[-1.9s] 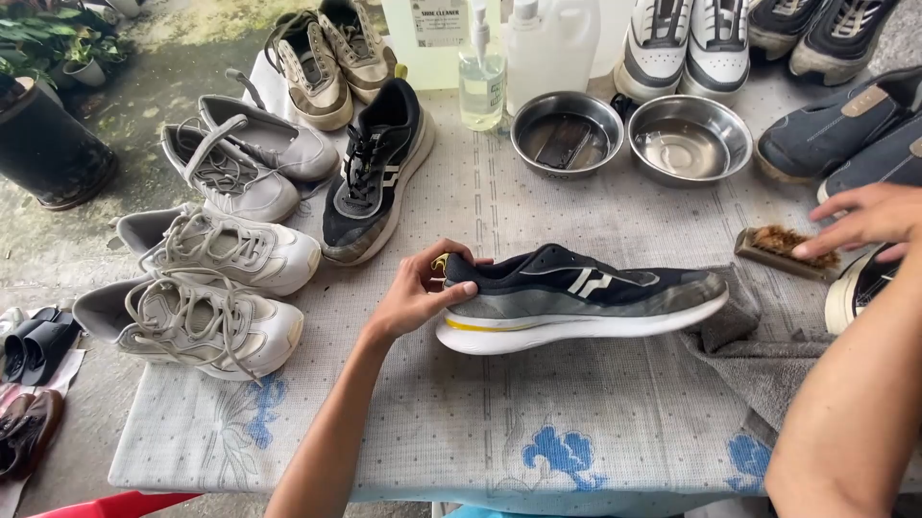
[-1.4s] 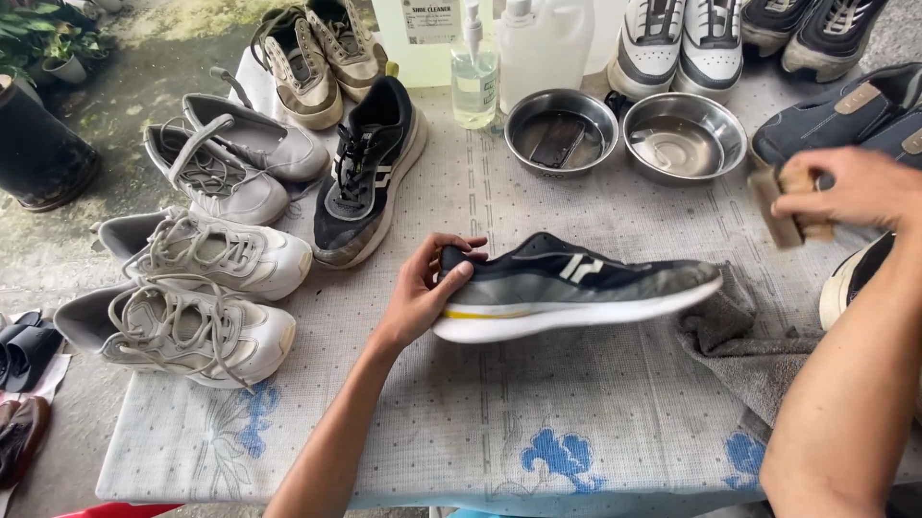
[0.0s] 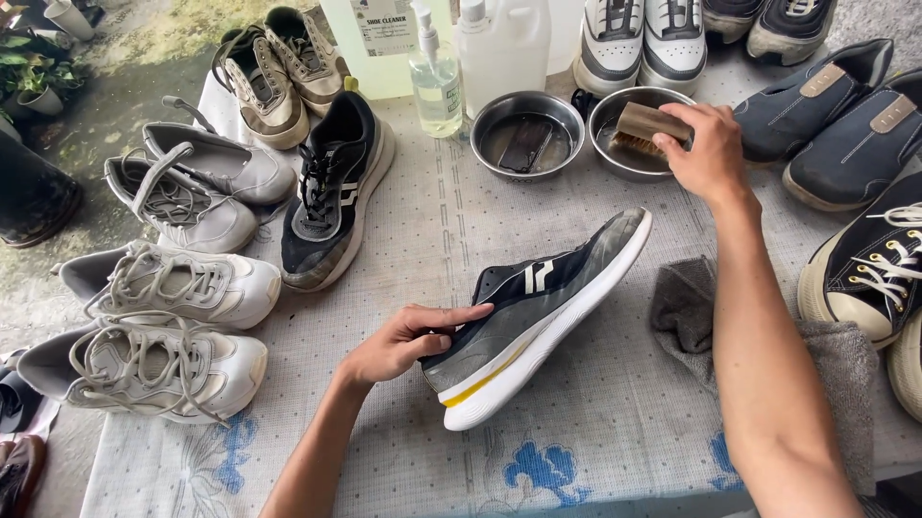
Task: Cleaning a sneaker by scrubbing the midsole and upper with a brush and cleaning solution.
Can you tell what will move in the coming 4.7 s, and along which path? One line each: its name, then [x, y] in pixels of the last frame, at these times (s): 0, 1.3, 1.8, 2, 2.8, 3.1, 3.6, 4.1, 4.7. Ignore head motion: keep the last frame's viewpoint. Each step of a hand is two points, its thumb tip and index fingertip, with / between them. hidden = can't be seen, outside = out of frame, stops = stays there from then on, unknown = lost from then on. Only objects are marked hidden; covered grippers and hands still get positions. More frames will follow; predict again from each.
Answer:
wooden scrub brush with tan bristles: [650, 131] [651, 121] [653, 110] [659, 104] [661, 102] [663, 97] [660, 91] [673, 67] [703, 48]
left hand: [445, 342]/[486, 313] [460, 325]/[483, 291] [463, 329]/[487, 297] [462, 328]/[487, 297] [464, 327]/[488, 296] [467, 336]/[492, 303] [472, 339]/[497, 307] stops
right hand: [658, 140]/[663, 105] [659, 131]/[665, 103] [661, 123]/[676, 94] [668, 120]/[681, 85] [670, 122]/[681, 86] [673, 118]/[685, 85] [675, 108]/[678, 74] [693, 89]/[696, 47] [711, 69]/[733, 31]

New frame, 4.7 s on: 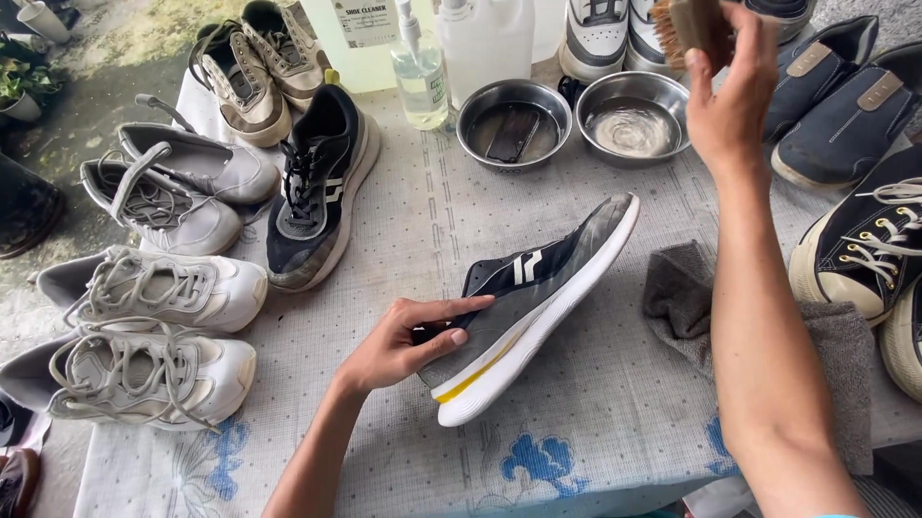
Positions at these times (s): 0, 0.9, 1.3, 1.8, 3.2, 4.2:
wooden scrub brush with tan bristles: [689, 29] [658, 75] [657, 75] [663, 84] [663, 74] hidden
left hand: [465, 334]/[490, 303] [473, 351]/[471, 255] [475, 355]/[484, 271] [476, 359]/[485, 271] [478, 358]/[487, 273] [476, 369]/[487, 273]
right hand: [697, 49]/[718, 10] [661, 83]/[686, 38] [660, 82]/[687, 40] [667, 86]/[692, 47] [649, 80]/[674, 48] [641, 40]/[669, 59]

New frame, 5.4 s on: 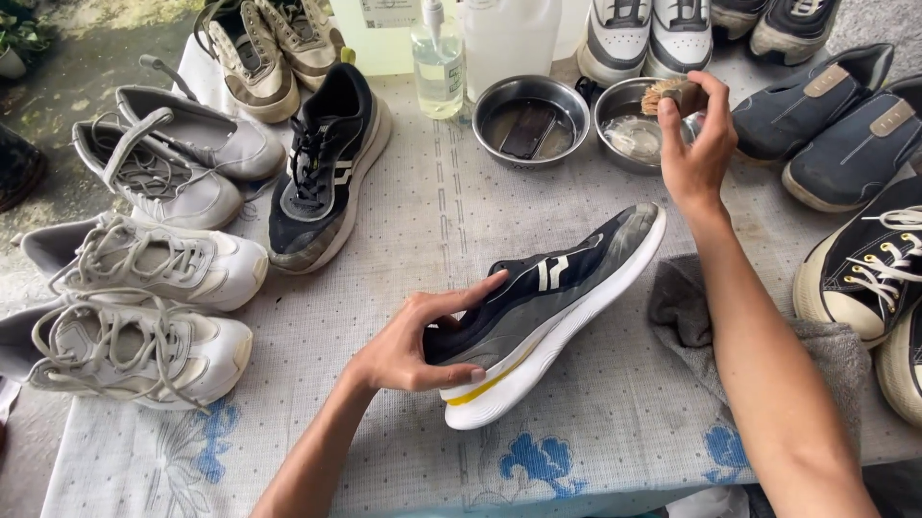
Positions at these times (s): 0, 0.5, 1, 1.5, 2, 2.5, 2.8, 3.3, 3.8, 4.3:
black and grey laceless sneaker: [547, 312] [549, 307] [561, 306] [575, 320] [563, 311] [568, 317] stops
left hand: [481, 369]/[505, 269] [501, 347]/[502, 267] [524, 346]/[514, 251] [537, 348]/[538, 270] [515, 317]/[505, 321] stops

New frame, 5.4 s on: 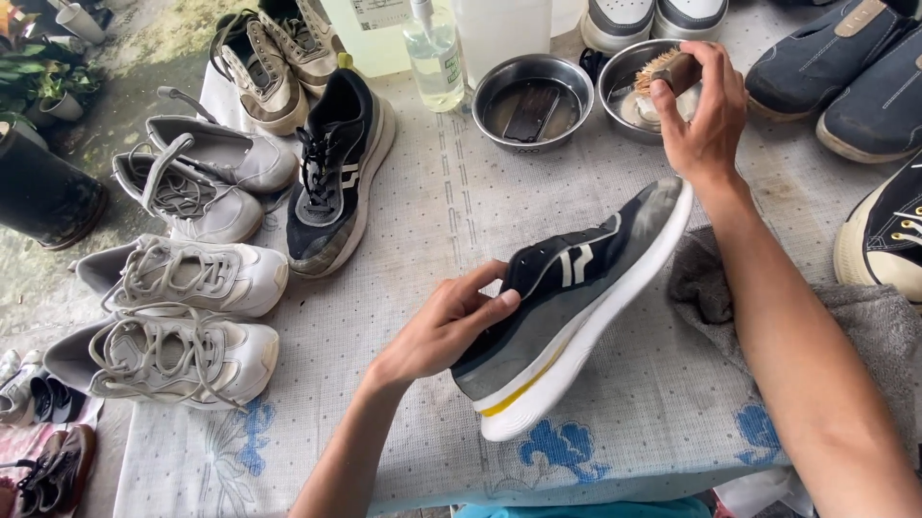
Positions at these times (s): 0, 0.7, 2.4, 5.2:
black and grey laceless sneaker: [572, 302] [577, 296] [559, 282] [532, 278]
wooden scrub brush with tan bristles: [667, 72] [667, 71] [668, 30] hidden
left hand: [515, 295]/[516, 304] [524, 308]/[533, 301] [500, 331]/[503, 242] [494, 306]/[521, 263]
right hand: [659, 85]/[681, 51] [661, 81]/[683, 47] [638, 46]/[665, 14] unknown

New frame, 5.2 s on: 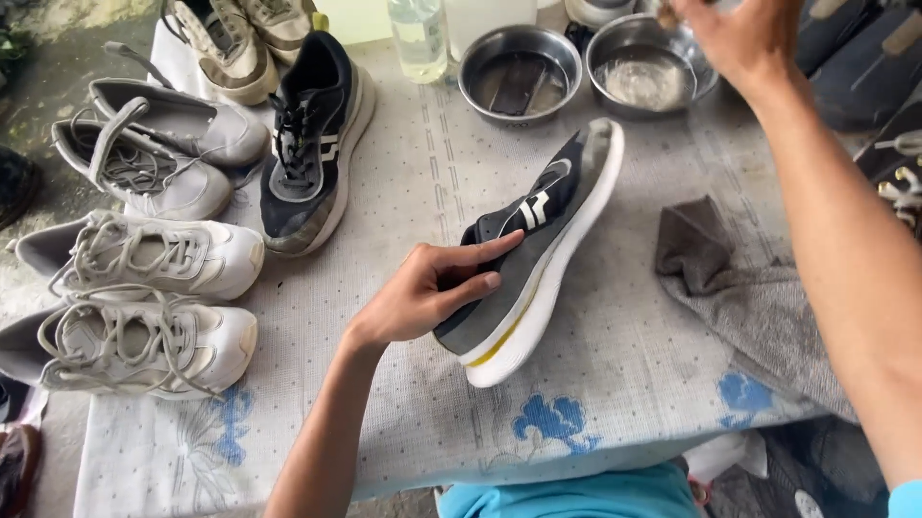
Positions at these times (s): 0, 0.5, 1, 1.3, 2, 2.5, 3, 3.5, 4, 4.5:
black and grey laceless sneaker: [536, 252] [533, 238] [537, 243] [515, 195] [535, 222] [434, 187] [459, 199] [448, 198] [450, 200] [454, 205]
wooden scrub brush with tan bristles: hidden [690, 19] [672, 16] [693, 56] [618, 326] [586, 278] [528, 293] [515, 275] [494, 317] [522, 258]
left hand: [499, 280]/[523, 237] [495, 273]/[514, 227] [500, 268]/[518, 223] [495, 251]/[504, 202] [518, 314]/[541, 226] [455, 284]/[444, 207] [453, 268]/[464, 217] [452, 268]/[466, 220] [453, 265]/[465, 221] [460, 267]/[472, 223]

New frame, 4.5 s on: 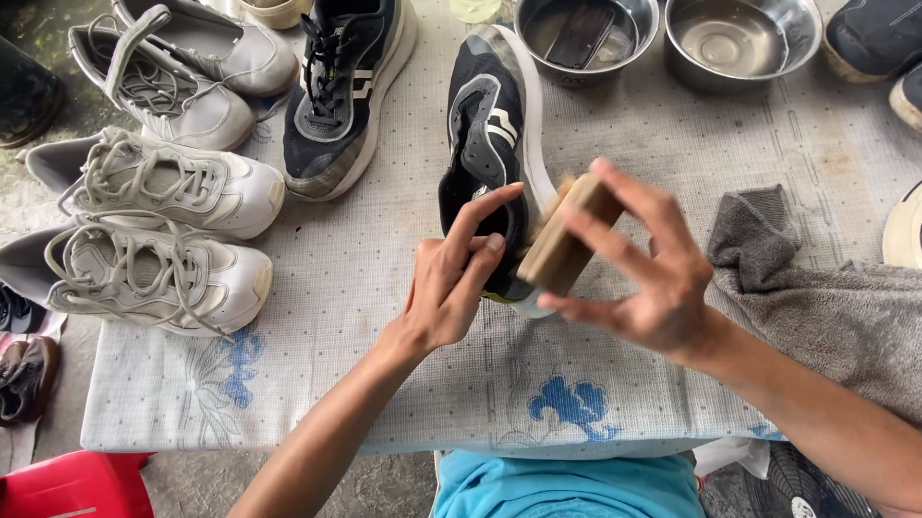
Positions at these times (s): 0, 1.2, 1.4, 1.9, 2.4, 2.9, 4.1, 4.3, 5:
wooden scrub brush with tan bristles: [566, 233] [532, 317] [580, 229] [539, 312] [576, 235] [536, 307] [576, 224] [537, 314] [541, 309]
right hand: [542, 312]/[568, 224] [527, 366]/[534, 293] [551, 306]/[577, 228] [542, 356]/[538, 295] [548, 299]/[577, 239] [536, 343]/[541, 285] [550, 299]/[575, 218] [532, 355]/[539, 286] [541, 352]/[544, 282]

